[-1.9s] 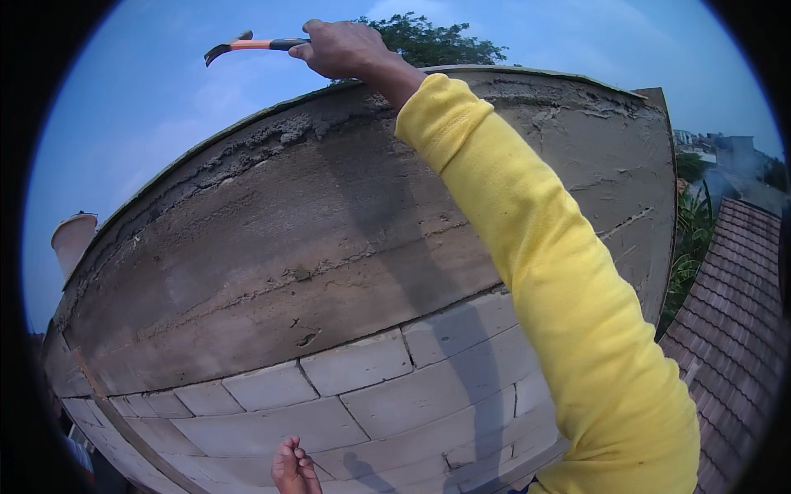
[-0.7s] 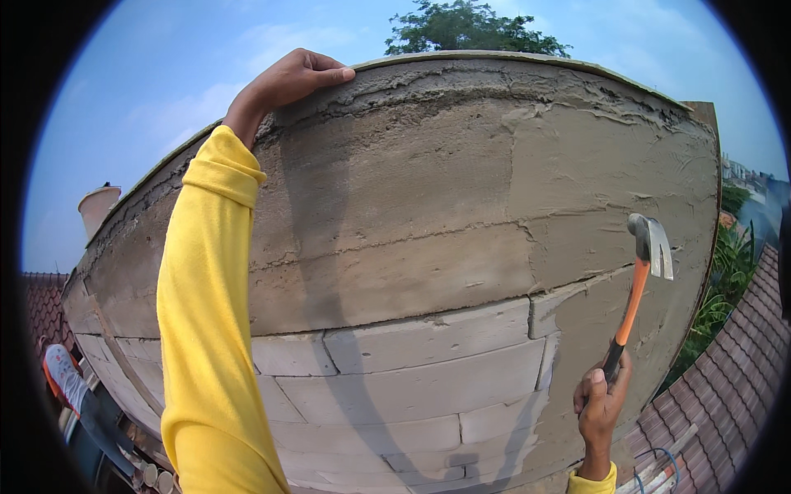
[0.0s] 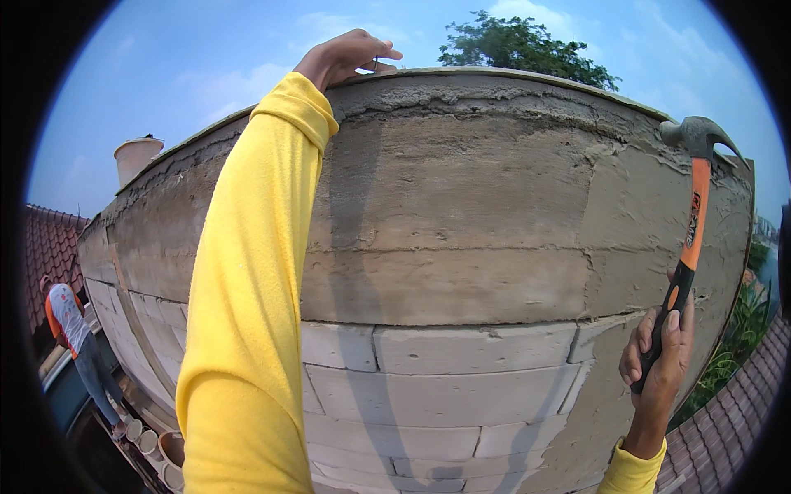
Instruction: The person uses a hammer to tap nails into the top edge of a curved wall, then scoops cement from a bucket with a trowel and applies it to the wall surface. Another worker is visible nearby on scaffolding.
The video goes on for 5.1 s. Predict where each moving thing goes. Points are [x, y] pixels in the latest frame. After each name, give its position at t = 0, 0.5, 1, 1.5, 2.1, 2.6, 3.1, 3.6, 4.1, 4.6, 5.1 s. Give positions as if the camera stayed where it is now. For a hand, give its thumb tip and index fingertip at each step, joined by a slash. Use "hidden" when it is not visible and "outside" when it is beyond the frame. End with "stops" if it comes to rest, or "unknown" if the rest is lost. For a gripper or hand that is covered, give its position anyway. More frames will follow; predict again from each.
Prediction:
claw hammer with orange and black handle: [692, 247] [586, 54] [476, 2] outside outside outside outside [459, 5] [462, 12] outside [466, 7]
small metal nail: [376, 64] [388, 58] [390, 57] [392, 57] hidden hidden hidden hidden hidden hidden hidden
left hand: [393, 46]/[392, 56] [405, 63]/[383, 64] [399, 63]/[378, 71] [398, 63]/[383, 72] [367, 118]/[333, 86] [367, 121]/[336, 81] [372, 118]/[339, 81] unknown
right hand: [677, 308]/[672, 273] [593, 77]/[588, 68] [482, 12]/[495, 4] outside outside outside outside outside outside outside [461, 6]/outside

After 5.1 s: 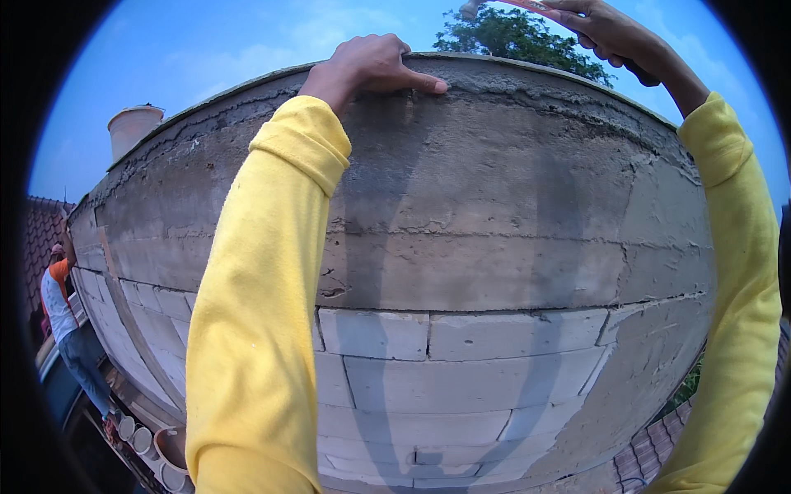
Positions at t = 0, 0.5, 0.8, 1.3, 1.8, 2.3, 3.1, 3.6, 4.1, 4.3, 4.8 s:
claw hammer with orange and black handle: [552, 12] [702, 189] [624, 398] [614, 426] [634, 429] [637, 401] [445, 412] [415, 417] [319, 487] [259, 467] [172, 439]
left hand: [442, 98]/[394, 55] [515, 71]/[496, 61] [505, 57]/[485, 56] [647, 109]/[632, 99] [629, 95]/[616, 86] [649, 186]/[644, 170] outside outside [311, 472]/[324, 471] [248, 457]/[261, 459] [171, 423]/[181, 426]
right hand: [554, 12]/[556, 6] [704, 201]/[696, 179] [622, 409]/[623, 391] [612, 438]/[611, 425] [633, 440]/[632, 429] [619, 412]/[615, 410] [429, 434]/[438, 428] [408, 437]/[412, 423] [343, 492]/[333, 481] [266, 380]/[264, 372] [127, 115]/[133, 101]

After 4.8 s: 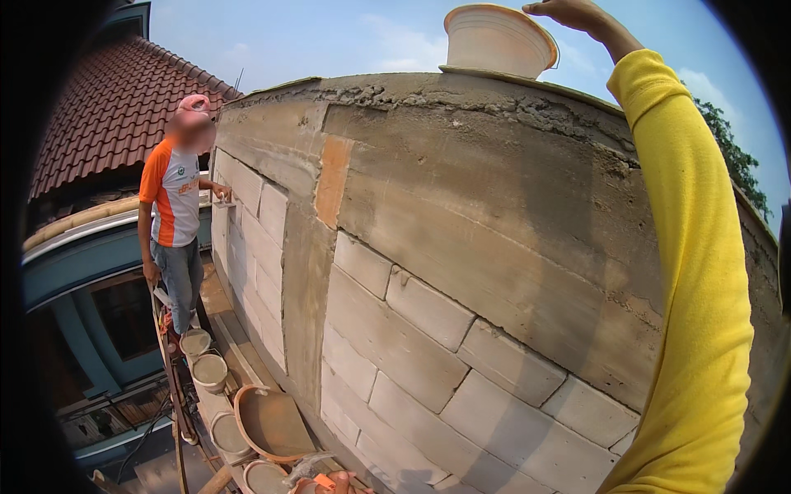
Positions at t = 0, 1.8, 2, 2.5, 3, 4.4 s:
claw hammer with orange and black handle: [331, 484] outside outside outside stops
white plastic bucket: [499, 44] [423, 420] outside outside outside outside
left hand: [342, 466]/[354, 472] outside outside outside outside outside
right hand: [532, 23]/[538, 14] [421, 463]/[430, 437] outside outside outside outside

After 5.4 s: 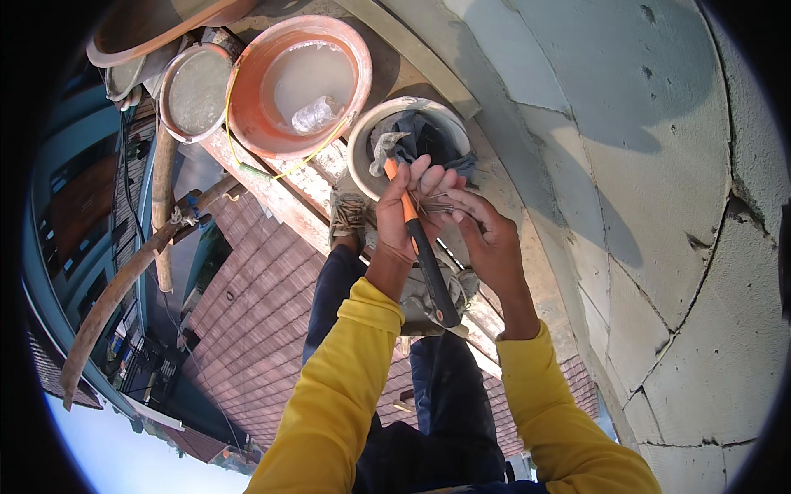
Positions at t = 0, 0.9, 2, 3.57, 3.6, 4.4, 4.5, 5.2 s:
claw hammer with orange and black handle: [409, 216] [523, 359] [590, 480] hidden hidden hidden hidden hidden
left hand: [398, 164]/[423, 160] [474, 341]/[501, 311] [571, 483]/[570, 476] outside outside unknown
right hand: [451, 214]/[449, 198] [493, 409]/[503, 375] outside/[582, 482] unknown

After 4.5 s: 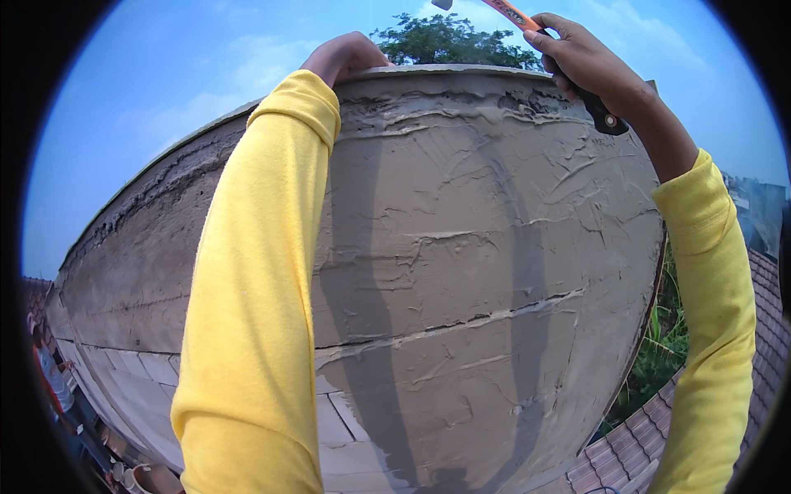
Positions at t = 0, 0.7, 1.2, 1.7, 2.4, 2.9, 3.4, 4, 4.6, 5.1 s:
claw hammer with orange and black handle: [530, 27] [514, 12] outside [526, 0] outside [459, 50] [595, 43] [310, 102] [252, 147] [329, 57]
small metal nail: hidden hidden hidden hidden hidden hidden hidden hidden [219, 197] [255, 68]
left hand: [397, 66]/[383, 66] [401, 75]/[388, 76] [362, 76]/[344, 80] [344, 82]/[339, 87] [351, 79]/[345, 86] [349, 81]/[336, 89] [237, 119]/[233, 115] [207, 102]/[263, 93] [211, 168]/[260, 163] [266, 73]/[267, 74]
right hand: [530, 35]/[532, 30] [478, 8]/[477, 0] [491, 1]/outside outside outside [463, 32]/[463, 22] [595, 50]/[598, 33] [281, 133]/[303, 133] [232, 183]/[254, 180] [298, 64]/[336, 46]

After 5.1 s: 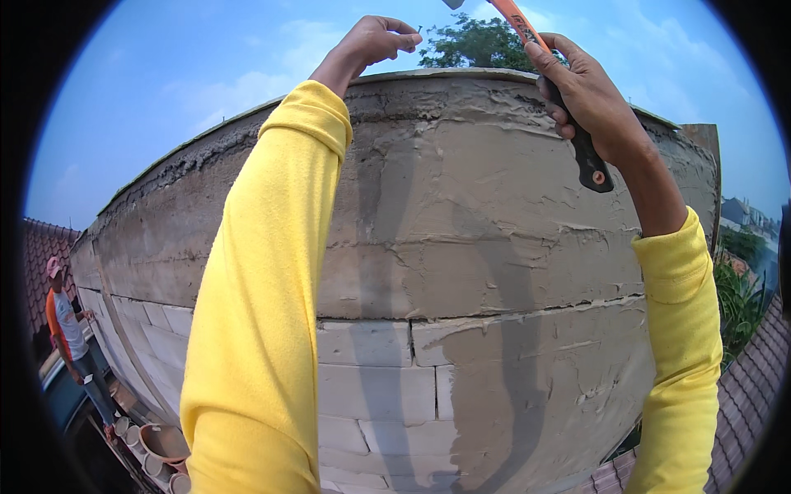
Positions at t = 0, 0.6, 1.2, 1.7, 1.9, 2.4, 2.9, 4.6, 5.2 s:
claw hammer with orange and black handle: [539, 52] outside [511, 6] outside [495, 27] outside [488, 31] [253, 130] [157, 231]
small metal nail: [419, 31] [425, 47] [431, 61] [430, 64] [430, 65] hidden hidden hidden hidden
left hand: [424, 39]/[417, 41] [439, 63]/[430, 59] [427, 63]/[414, 60] [404, 64]/[387, 70] [402, 64]/[385, 69] [406, 63]/[390, 68] [405, 61]/[390, 70] [155, 160]/[157, 154] [122, 213]/[172, 197]
right hand: [528, 49]/[531, 43] [506, 12]/[505, 2] [516, 7]/outside outside [494, 3]/outside outside [490, 8]/[497, 1] [240, 96]/[254, 112] [148, 243]/[153, 236]

